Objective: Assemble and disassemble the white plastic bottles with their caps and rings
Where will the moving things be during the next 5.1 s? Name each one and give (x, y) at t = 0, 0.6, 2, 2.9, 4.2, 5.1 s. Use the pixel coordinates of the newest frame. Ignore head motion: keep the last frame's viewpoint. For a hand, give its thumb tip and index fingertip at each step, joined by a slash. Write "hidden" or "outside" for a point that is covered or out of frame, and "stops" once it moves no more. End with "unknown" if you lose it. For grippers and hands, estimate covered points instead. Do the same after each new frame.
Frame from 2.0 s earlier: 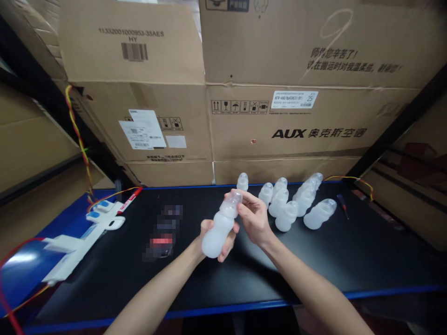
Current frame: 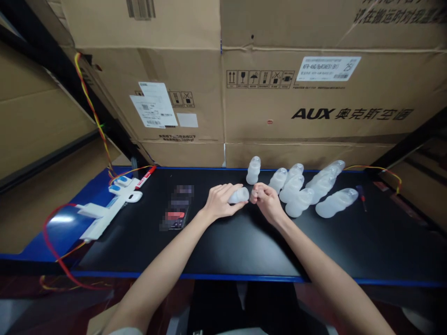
white plastic bottle: (237, 196) (231, 187) (213, 180) (217, 178) (202, 172) (202, 172)
clear bottle cap: hidden (242, 192) (242, 192) (228, 188) (219, 181) (215, 171)
clear bottle nipple: (254, 195) (249, 194) (241, 193) (241, 193) (227, 186) (223, 174)
white screw ring: (244, 195) (234, 185) (251, 188) (242, 189) (232, 170) (232, 170)
left hand: (245, 201)/(243, 188) (235, 194)/(233, 186) (220, 177)/(212, 171) (231, 193)/(221, 167) (226, 190)/(225, 188) (221, 185)/(217, 183)
right hand: (256, 185)/(254, 193) (249, 194)/(247, 196) (251, 192)/(253, 184) (239, 192)/(241, 188) (231, 187)/(231, 188) (227, 181)/(224, 181)

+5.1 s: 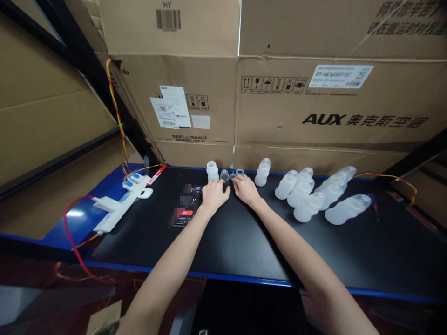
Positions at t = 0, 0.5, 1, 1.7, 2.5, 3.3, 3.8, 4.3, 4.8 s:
white plastic bottle: (263, 172) (263, 172) (260, 170) (245, 176) (235, 179) (243, 179) (236, 181) (237, 183) (232, 185)
clear bottle cap: (265, 163) (265, 163) (262, 162) (247, 167) (222, 179) (224, 178) hidden hidden hidden
clear bottle nipple: hidden hidden hidden hidden hidden (230, 171) (223, 178) (225, 179) hidden
white screw ring: hidden hidden hidden hidden (228, 178) (236, 175) (228, 179) stops
black smartphone: (186, 206) (186, 206) (186, 206) (171, 205) stops
left hand: (229, 186)/(224, 184) (228, 184)/(224, 175) (231, 188)/(229, 180) (205, 182)/(201, 182) (231, 179)/(229, 175) (230, 180)/(225, 170) (225, 176)/(226, 177) (229, 176)/(230, 175) (227, 176)/(223, 191)
right hand: (235, 182)/(231, 182) (237, 184)/(229, 177) (253, 176)/(266, 165) (241, 184)/(245, 173) (239, 184)/(234, 174) (241, 185)/(244, 175) (238, 187)/(236, 177) (236, 187)/(235, 174) (237, 190)/(227, 182)

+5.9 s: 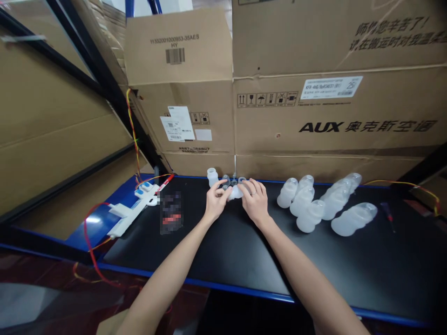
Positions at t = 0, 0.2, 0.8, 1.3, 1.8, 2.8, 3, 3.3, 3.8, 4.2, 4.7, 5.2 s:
white plastic bottle: (237, 192) (239, 194) (247, 189) (226, 202) (222, 196) (214, 183) stops
white screw ring: (229, 193) (231, 198) (235, 194) (210, 182) (232, 189) (248, 186) (246, 188) (244, 190) (243, 192) (243, 192) hidden hidden
left hand: (233, 189)/(230, 189) (231, 187)/(231, 199) (236, 192)/(234, 188) (210, 180)/(205, 179) (234, 198)/(231, 187) (227, 191)/(218, 175) (228, 191)/(219, 175) (230, 191)/(219, 177) (225, 191)/(220, 178) (225, 191)/(222, 178) (218, 195)/(213, 170) (215, 195)/(206, 170)
right hand: (245, 193)/(237, 186) (248, 193)/(238, 187) (252, 190)/(246, 183) (225, 210)/(232, 199) (232, 202)/(232, 188) (252, 187)/(247, 185) (252, 188)/(247, 185) (245, 188)/(243, 186) (240, 190)/(244, 191) (242, 186)/(247, 189) (236, 191)/(236, 188) (233, 193)/(234, 191)

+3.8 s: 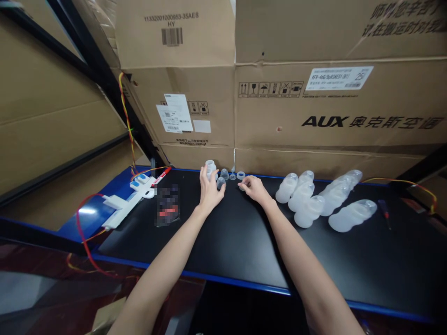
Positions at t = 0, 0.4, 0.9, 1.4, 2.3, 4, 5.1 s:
white plastic bottle: (286, 188) (286, 188) (286, 188) (286, 188) hidden (242, 210) (231, 190)
clear bottle cap: (293, 179) (293, 179) (293, 179) (293, 179) hidden (219, 188) (220, 189)
clear bottle nipple: hidden hidden hidden hidden hidden (260, 207) (241, 183)
white screw ring: hidden hidden hidden hidden hidden (253, 208) (239, 187)
left hand: (223, 185)/(219, 171) (223, 185)/(220, 171) (216, 189)/(211, 163) (213, 188)/(204, 163) (230, 190)/(224, 170) (254, 217)/(250, 200) (243, 196)/(240, 190)
right hand: (239, 184)/(243, 185) (240, 180)/(246, 184) (234, 184)/(235, 182) (231, 187)/(233, 185) (275, 182)/(270, 169) (225, 186)/(223, 178) (235, 184)/(235, 180)

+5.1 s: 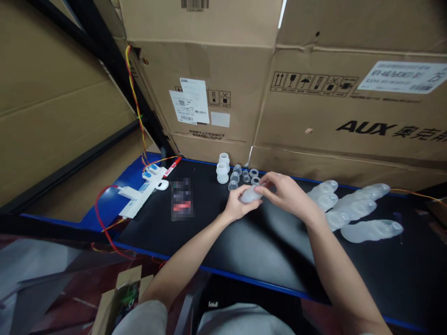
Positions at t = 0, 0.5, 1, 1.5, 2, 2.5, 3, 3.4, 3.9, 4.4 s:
white plastic bottle: (249, 195) (249, 198) (229, 187) (241, 189) (219, 175) (218, 174) (221, 182) stops
clear bottle nipple: (261, 189) (260, 188) (248, 184) stops
white screw ring: (257, 192) (256, 194) (229, 178) (249, 184) (267, 178) (258, 186) stops
white plastic bottle: (323, 191) (323, 191) (323, 191) (323, 191) (323, 191) (323, 191) (321, 191) (319, 191) (258, 206) (241, 236)
clear bottle cap: hidden hidden hidden hidden hidden hidden hidden hidden (262, 201) (252, 224)
left hand: (262, 202)/(257, 193) (261, 202)/(255, 196) (232, 183)/(232, 179) (251, 192)/(247, 183) (228, 176)/(221, 169) (224, 176)/(215, 170) (227, 183)/(216, 176) (225, 181)/(212, 167) (268, 208)/(259, 195) (255, 244)/(244, 241)
right hand: (256, 191)/(255, 186) (258, 183)/(257, 186) (249, 187)/(250, 175) (249, 182)/(250, 181) (265, 183)/(263, 166) (262, 189)/(255, 174) (322, 179)/(316, 162) (326, 186)/(318, 177) (270, 201)/(262, 198) (238, 232)/(244, 216)

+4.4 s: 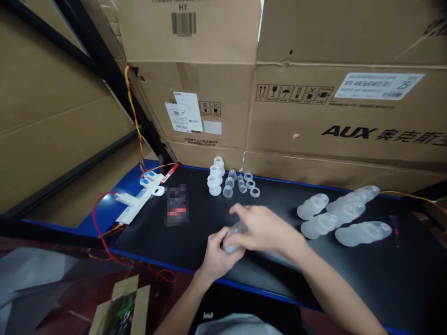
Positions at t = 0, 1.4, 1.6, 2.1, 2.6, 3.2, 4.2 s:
white plastic bottle: (232, 241) (244, 212) (245, 218) (242, 217) (238, 215) (236, 228) (200, 198)
clear bottle cap: (240, 228) (226, 201) stops
clear bottle nipple: hidden (251, 210) (255, 217) (275, 198) (241, 198) stops
white screw ring: hidden (248, 211) (251, 218) (248, 214) (242, 212) (246, 225) (256, 205)
left hand: (244, 249)/(235, 246) (257, 221)/(248, 207) (259, 229)/(250, 213) (248, 221)/(250, 215) (252, 221)/(242, 207) (250, 238)/(242, 224) (208, 195)/(203, 187)
right hand: (226, 236)/(233, 220) (250, 211)/(251, 212) (254, 213)/(256, 218) (269, 195)/(268, 195) (252, 199)/(251, 192) (248, 221)/(247, 212) (256, 206)/(255, 205)

